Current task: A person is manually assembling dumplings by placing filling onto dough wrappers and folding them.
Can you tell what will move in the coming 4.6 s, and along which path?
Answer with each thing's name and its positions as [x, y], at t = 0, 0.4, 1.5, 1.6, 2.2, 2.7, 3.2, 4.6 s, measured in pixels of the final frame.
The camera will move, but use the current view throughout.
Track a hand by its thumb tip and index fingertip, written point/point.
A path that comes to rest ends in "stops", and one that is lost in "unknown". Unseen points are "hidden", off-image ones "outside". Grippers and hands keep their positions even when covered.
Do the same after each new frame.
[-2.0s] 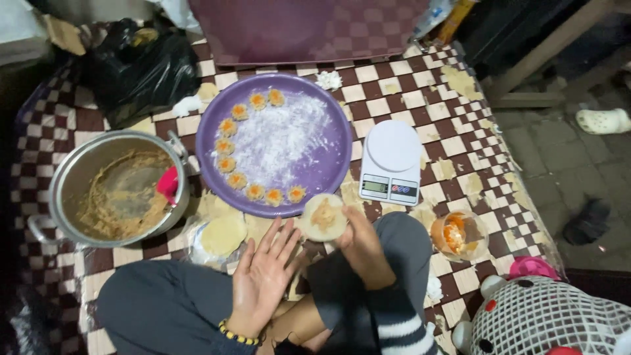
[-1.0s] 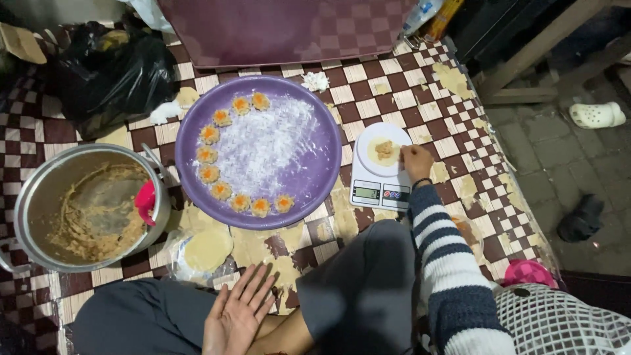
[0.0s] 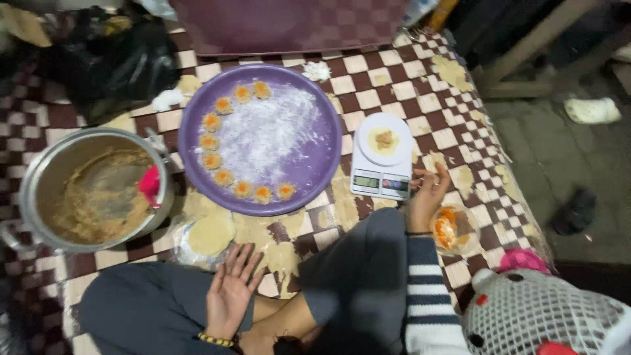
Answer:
metal fork: hidden [145, 216] [89, 207] [83, 213] [77, 215] [85, 202] [91, 200] [311, 157]
left hand: [223, 264]/[241, 244] [238, 266]/[251, 248] [44, 248]/[44, 246] [47, 257]/[45, 254] [52, 262]/[44, 254] [52, 262]/[44, 254] [57, 261]/[48, 255] [71, 268]/[64, 265]
right hand: [430, 176]/[437, 164] [252, 209]/[246, 192] [90, 203]/[92, 204] [83, 208]/[87, 209] [71, 209]/[77, 213] [84, 188]/[88, 195] [94, 184]/[99, 193] [346, 177]/[338, 169]

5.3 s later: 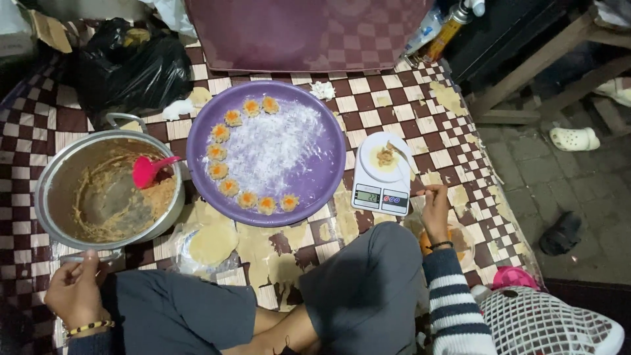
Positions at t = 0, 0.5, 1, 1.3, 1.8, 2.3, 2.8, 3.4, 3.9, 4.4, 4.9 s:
metal fork: [409, 168] [405, 178] [414, 177] [416, 178] [416, 175] [416, 165] [416, 168] [416, 164] [418, 168] [421, 170] [438, 165]
right hand: [429, 193]/[427, 188] [421, 202]/[420, 197] [434, 199]/[433, 195] [437, 199]/[437, 196] [437, 196]/[439, 188] [443, 183]/[439, 179] [441, 188]/[437, 183] [443, 191]/[441, 179] [441, 193]/[441, 186] [447, 196]/[443, 189] [457, 197]/[453, 191]

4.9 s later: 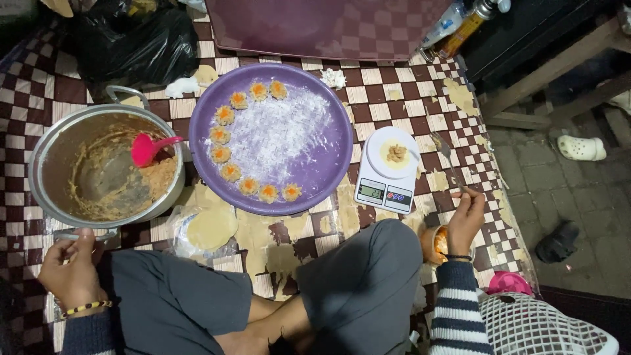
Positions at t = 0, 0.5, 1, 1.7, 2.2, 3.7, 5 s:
metal fork: [451, 164] [437, 164] [203, 167] [121, 161] [123, 165] [286, 149] [417, 158]
metal pot of filling: [107, 168] [111, 165] [121, 160] [116, 161] [115, 161] [108, 165] [114, 171]
left hand: [84, 234]/[78, 240] [94, 234]/[83, 240] [111, 231]/[96, 240] [109, 236]/[93, 242] [107, 235]/[91, 244] [97, 242]/[81, 249] [101, 241]/[87, 253]
right hand: [467, 197]/[464, 191] [454, 195]/[451, 190] [249, 179]/[238, 172] [139, 158]/[138, 162] [142, 161]/[141, 158] [321, 170]/[316, 157] [442, 188]/[436, 168]

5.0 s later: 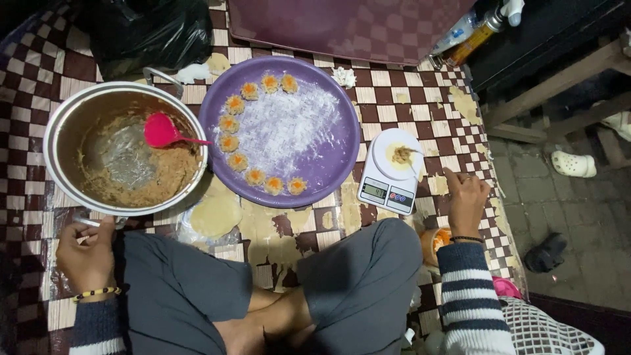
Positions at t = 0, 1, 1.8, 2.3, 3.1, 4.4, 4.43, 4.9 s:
metal fork: [427, 159] [435, 162] [441, 147] [188, 144] [116, 179] hidden hidden outside
metal pot of filling: [125, 149] [120, 147] [109, 139] [55, 152] [28, 162] outside stops
left hand: [108, 219]/[93, 231] [105, 217]/[90, 228] [95, 212]/[79, 220] [95, 207]/[80, 216] [90, 200]/[73, 211] [193, 203]/[145, 199] [197, 204]/[149, 200] [215, 213]/[188, 201]
right hand: [450, 189]/[445, 169] [466, 187]/[458, 174] [468, 184]/[462, 163] [287, 142]/[275, 133] [166, 170]/[162, 168] [355, 158]/[347, 132] [357, 159]/[348, 137] [321, 210]/[315, 214]

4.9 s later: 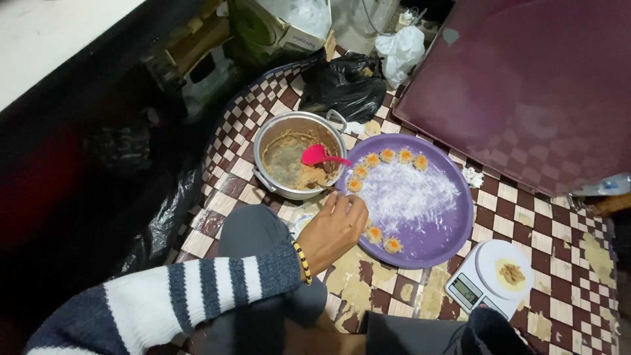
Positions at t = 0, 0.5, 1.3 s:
left hand: [362, 218]/[353, 201] [344, 245]/[347, 234] [354, 272]/[360, 265]
right hand: [423, 271]/[414, 274] [419, 226]/[388, 169] [431, 282]/[379, 239]

